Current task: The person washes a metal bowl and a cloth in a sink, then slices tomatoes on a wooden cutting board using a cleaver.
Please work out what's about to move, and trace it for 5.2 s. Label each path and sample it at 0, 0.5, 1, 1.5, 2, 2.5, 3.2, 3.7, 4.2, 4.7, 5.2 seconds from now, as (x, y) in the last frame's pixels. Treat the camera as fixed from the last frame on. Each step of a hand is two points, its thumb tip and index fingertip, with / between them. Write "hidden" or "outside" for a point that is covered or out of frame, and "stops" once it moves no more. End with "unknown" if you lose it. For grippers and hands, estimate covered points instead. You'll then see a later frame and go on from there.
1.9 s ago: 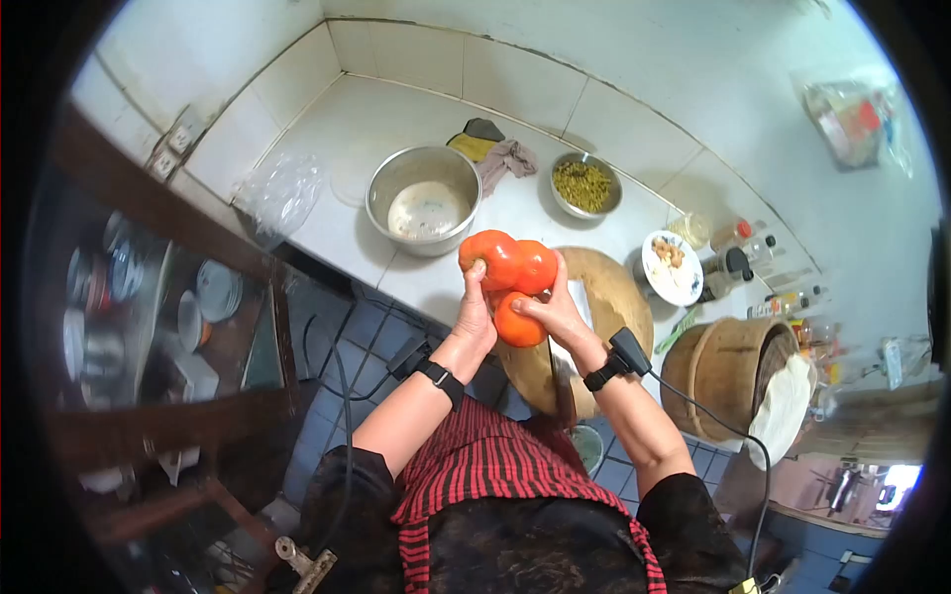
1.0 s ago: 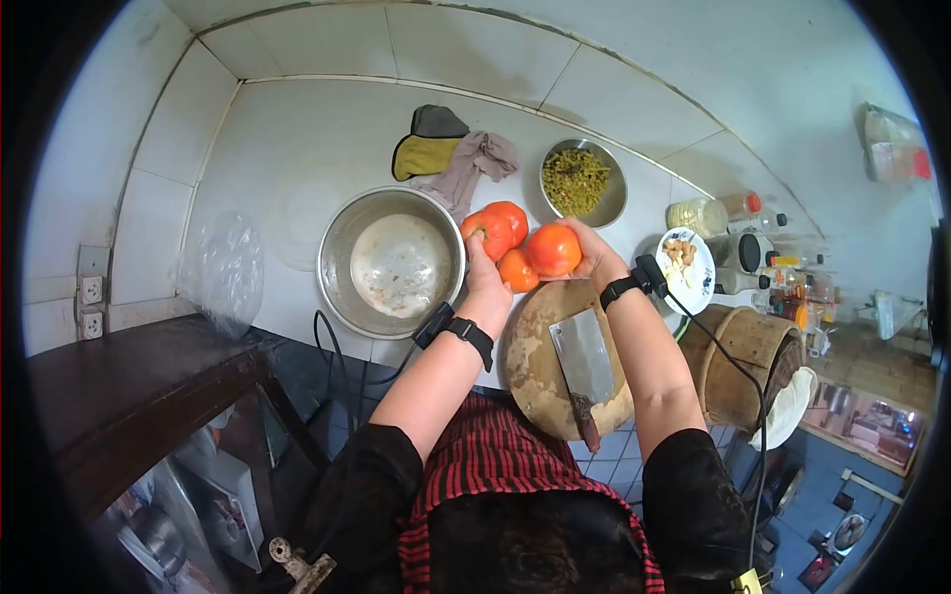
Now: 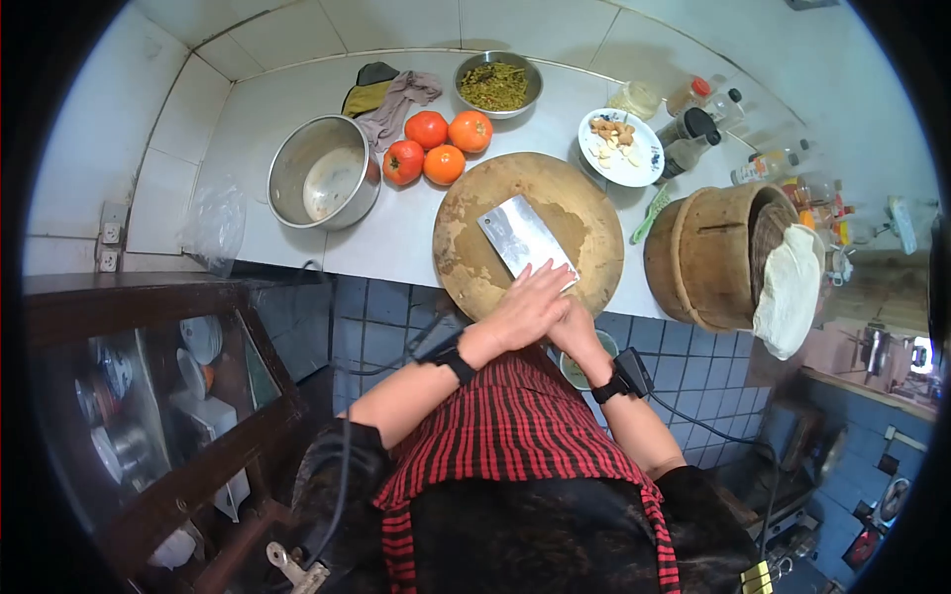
cleaver with wooden handle: (528, 248) (590, 327) (646, 322) (554, 247) (547, 283) hidden hidden hidden hidden hidden hidden
left hand: (566, 304)/(569, 275) (524, 265)/(521, 226) (579, 327)/(587, 313) (451, 432)/(453, 418) (497, 564)/(487, 559) outside outside outside outside outside outside
right hand: (538, 321)/(556, 308) (629, 403)/(640, 390) (627, 411)/(630, 403) (594, 342)/(601, 332) (559, 400)/(563, 377) (476, 563)/(465, 559) outside outside outside outside outside

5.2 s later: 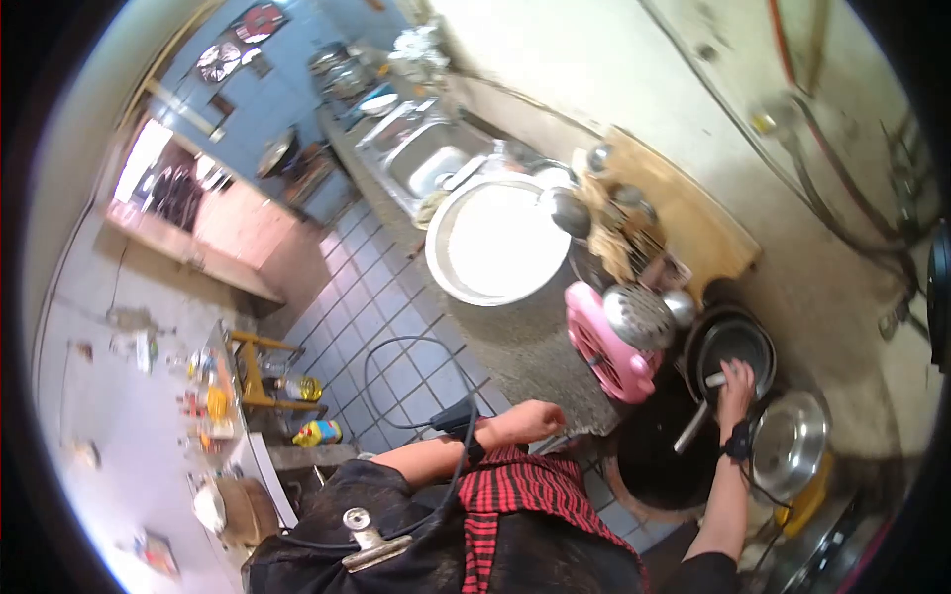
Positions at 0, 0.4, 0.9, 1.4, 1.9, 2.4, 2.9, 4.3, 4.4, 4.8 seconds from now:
large empty steel bowl: (788, 444) (788, 444) (794, 450) (677, 457) (345, 244) (346, 177) (389, 131) (419, 120) (424, 128) (432, 142)
chrome tap handle: hidden hidden hidden hidden hidden (372, 73) (399, 68) (432, 77) stops
left hand: (554, 425)/(560, 422) (532, 417)/(537, 412) (553, 418)/(558, 415) (506, 393)/(530, 386) (313, 269)/(329, 260) (326, 198)/(337, 196) (372, 138)/(384, 134) (409, 122)/(420, 124) (417, 130)/(428, 133) (442, 144)/(449, 142)
right hand: (728, 384)/(726, 365) (757, 444)/(733, 439) (762, 481)/(760, 479) (628, 540)/(628, 531) (353, 269)/(364, 276) (372, 158)/(388, 157) (406, 75)/(426, 71) (421, 126)/(432, 110) (425, 127)/(439, 115) (418, 140)/(436, 130)

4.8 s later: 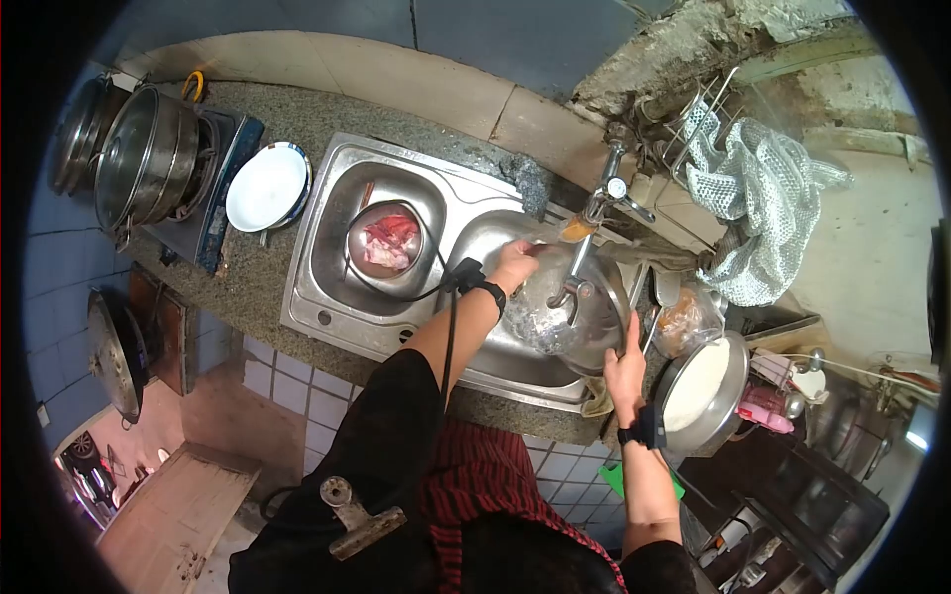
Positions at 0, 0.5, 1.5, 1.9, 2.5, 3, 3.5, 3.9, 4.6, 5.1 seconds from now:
large empty steel bowl: (569, 301) (523, 255) (631, 346) (686, 403) (663, 505) (670, 507) (630, 453) (601, 466) (600, 428) (585, 435)
olive green dishcloth: (596, 396) (596, 396) (596, 396) (596, 396) (610, 392) (601, 382) (519, 374) (518, 368) (528, 385) (523, 364)
chrome tap handle: (621, 193) (621, 193) (598, 183) stops
left hand: (533, 265)/(537, 251) (473, 262)/(481, 239) (596, 216)/(617, 160) (547, 241)/(530, 206) (601, 417)/(626, 380) (595, 387)/(597, 380) (536, 370)/(544, 365) (543, 351)/(547, 356) (550, 380)/(557, 380) (545, 336)/(555, 347)
right hand: (612, 353)/(634, 318) (569, 250)/(567, 229) (666, 387)/(683, 358) (705, 450)/(728, 439) (633, 538)/(644, 529) (634, 542)/(649, 537) (620, 495)/(636, 483) (591, 504)/(604, 491) (596, 464)/(595, 453) (564, 474)/(546, 468)

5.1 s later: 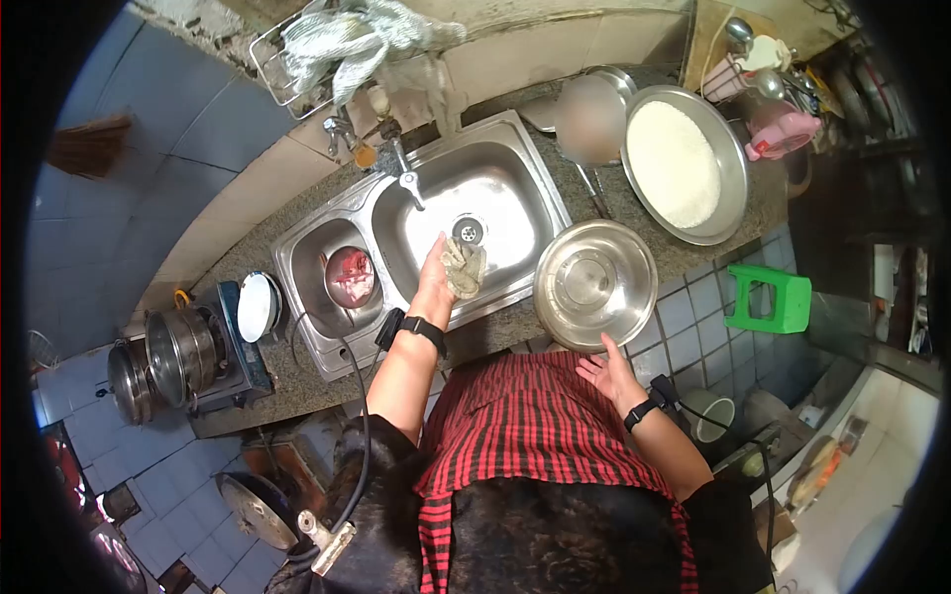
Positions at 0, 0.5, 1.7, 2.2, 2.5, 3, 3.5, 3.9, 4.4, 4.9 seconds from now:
large empty steel bowl: (596, 285) (596, 270) (602, 283) (602, 283) (603, 285) (726, 316) (772, 244) (768, 231) stops
olive green dishcloth: (464, 267) (445, 263) (435, 250) (465, 267) (478, 256) (503, 295) (713, 343) (750, 382) (704, 507) (662, 540)
left hand: (442, 232)/(463, 234) (432, 236)/(451, 234) (438, 235)/(449, 240) (454, 234)/(473, 241) (465, 248)/(475, 249) (500, 263)/(498, 262) (723, 332)/(708, 326) (753, 386)/(751, 379) (721, 494)/(717, 494) (677, 542)/(671, 538)
right hand: (604, 335)/(603, 344) (603, 325)/(599, 323) (425, 240)/(436, 239) (526, 299)/(522, 313) (600, 334)/(585, 335) (723, 366)/(714, 364) (774, 275)/(765, 275) (748, 358)/(721, 351) (699, 520)/(702, 513) (656, 546)/(656, 542)

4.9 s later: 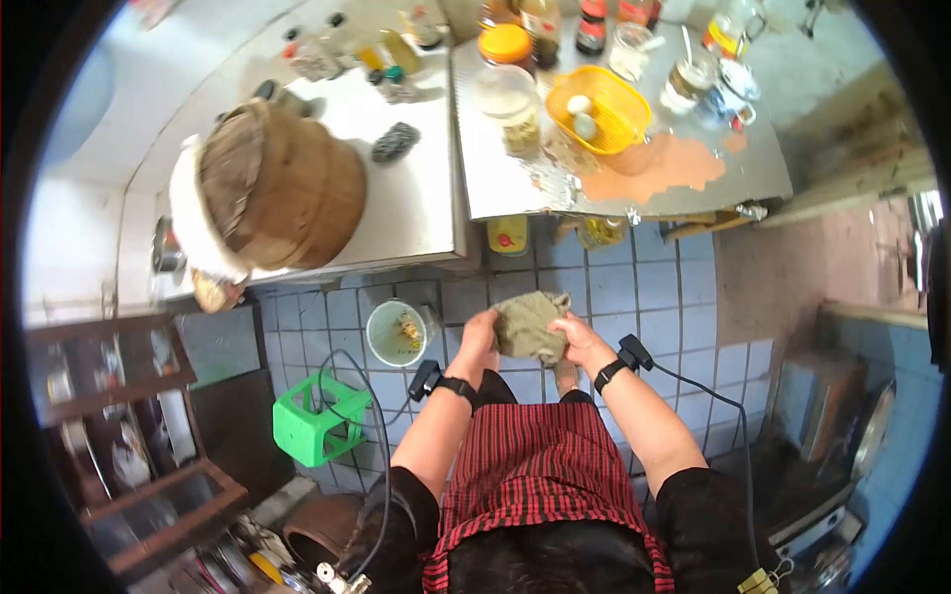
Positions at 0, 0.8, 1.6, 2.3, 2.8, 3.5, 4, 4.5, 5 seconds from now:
olive green dishcloth: (530, 327) hidden (575, 313) outside outside outside outside outside outside
left hand: (496, 308)/(508, 312) (501, 235)/(494, 235) (576, 283)/(586, 302) outside outside outside outside outside outside
right hand: (546, 323)/(538, 310) (522, 254)/(524, 248) (583, 322)/(580, 304) outside outside outside outside outside outside

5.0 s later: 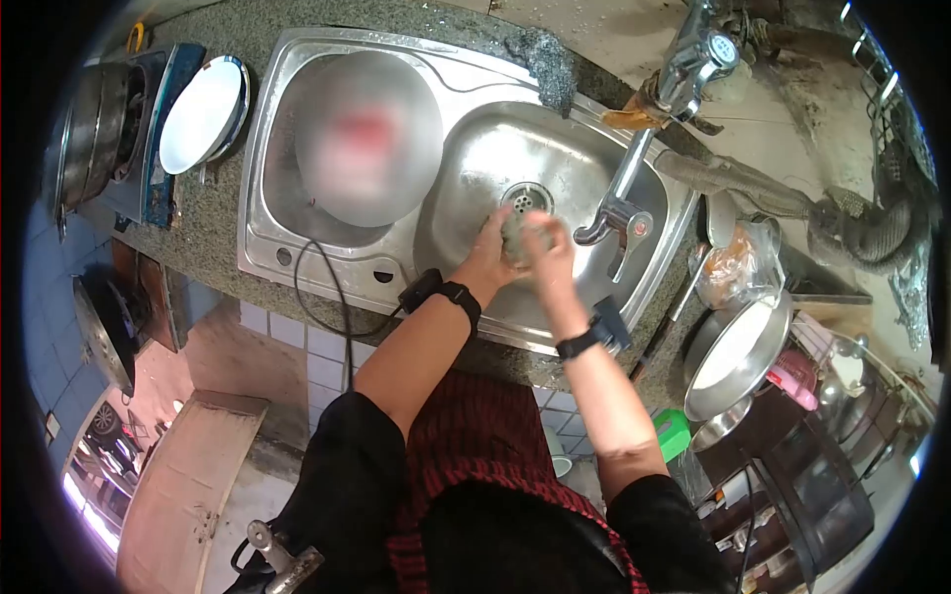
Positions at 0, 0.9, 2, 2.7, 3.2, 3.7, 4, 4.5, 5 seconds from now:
olive green dishcloth: (519, 238) (519, 243) (523, 251) (518, 224) (537, 222) (528, 215) (522, 221) (540, 224) (526, 221)
left hand: (504, 209)/(525, 222) (511, 207)/(534, 216) (511, 201)/(534, 217) (493, 185)/(506, 189) (519, 192)/(534, 199) (515, 181)/(535, 183) (519, 195)/(535, 200) stops
right hand: (532, 224)/(532, 224) (541, 215)/(540, 214) (527, 213)/(533, 222) (515, 255)/(523, 230) (544, 190)/(543, 195) (539, 190)/(525, 188) (504, 221)/(522, 200) (547, 190)/(556, 187) (520, 223)/(533, 218)

